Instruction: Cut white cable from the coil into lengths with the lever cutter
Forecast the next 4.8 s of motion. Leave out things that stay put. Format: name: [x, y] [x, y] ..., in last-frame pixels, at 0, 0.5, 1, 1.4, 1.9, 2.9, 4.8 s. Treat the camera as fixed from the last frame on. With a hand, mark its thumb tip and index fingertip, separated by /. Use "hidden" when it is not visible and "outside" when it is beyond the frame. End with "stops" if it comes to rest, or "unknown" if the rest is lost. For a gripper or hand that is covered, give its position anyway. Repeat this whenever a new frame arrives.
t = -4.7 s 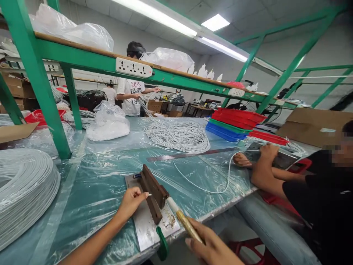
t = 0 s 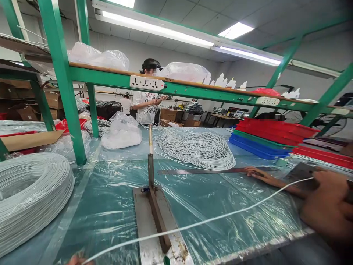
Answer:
cutter lever with brass-coloured handle: [151, 151] [151, 151] [151, 151] [151, 150] [162, 154] [182, 229] [181, 242]
white cable: hidden [153, 218] [158, 219] [162, 219] [164, 216] [162, 217] [155, 220]

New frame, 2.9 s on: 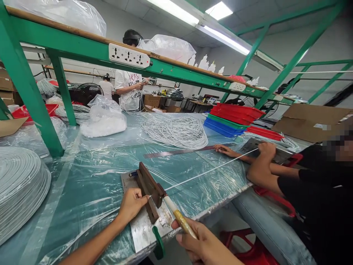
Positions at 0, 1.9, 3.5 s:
cutter lever with brass-coloured handle: [170, 204] [169, 215] [138, 136]
white cable: [151, 196] [144, 201] [111, 171]
left hand: [149, 194]/[137, 200] [148, 198]/[133, 206] [109, 169]/[113, 191]
right hand: [176, 234]/[173, 227] [176, 254]/[167, 230] [126, 212]/[116, 201]

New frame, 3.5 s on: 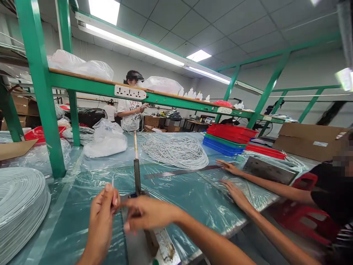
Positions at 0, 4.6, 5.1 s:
white cable: [113, 185] [142, 218] [144, 224]
left hand: [112, 183]/[113, 206] [137, 225]/[135, 232] [137, 225]/[142, 235]
right hand: [124, 228]/[115, 218] [127, 188]/[122, 198] [134, 139]/[132, 143]

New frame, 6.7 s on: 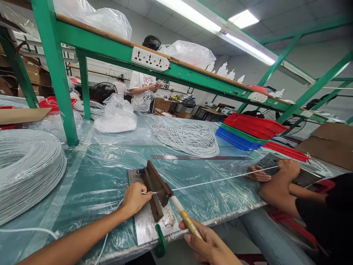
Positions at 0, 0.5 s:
cutter lever with brass-coloured handle: [176, 202] [177, 195]
white cable: [154, 193] [150, 177]
left hand: [151, 192]/[141, 198] [150, 171]/[145, 184]
right hand: [182, 231]/[180, 228] [201, 213]/[180, 192]

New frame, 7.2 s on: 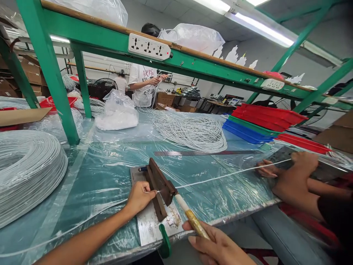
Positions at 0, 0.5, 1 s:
white cable: [157, 191] [158, 192] [145, 181]
left hand: [157, 191]/[147, 195] [156, 191]/[147, 195] [153, 179]/[148, 187]

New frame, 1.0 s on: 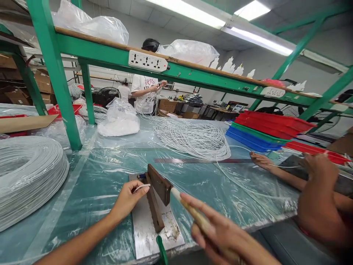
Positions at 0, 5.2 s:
white cable: [141, 187] [136, 201]

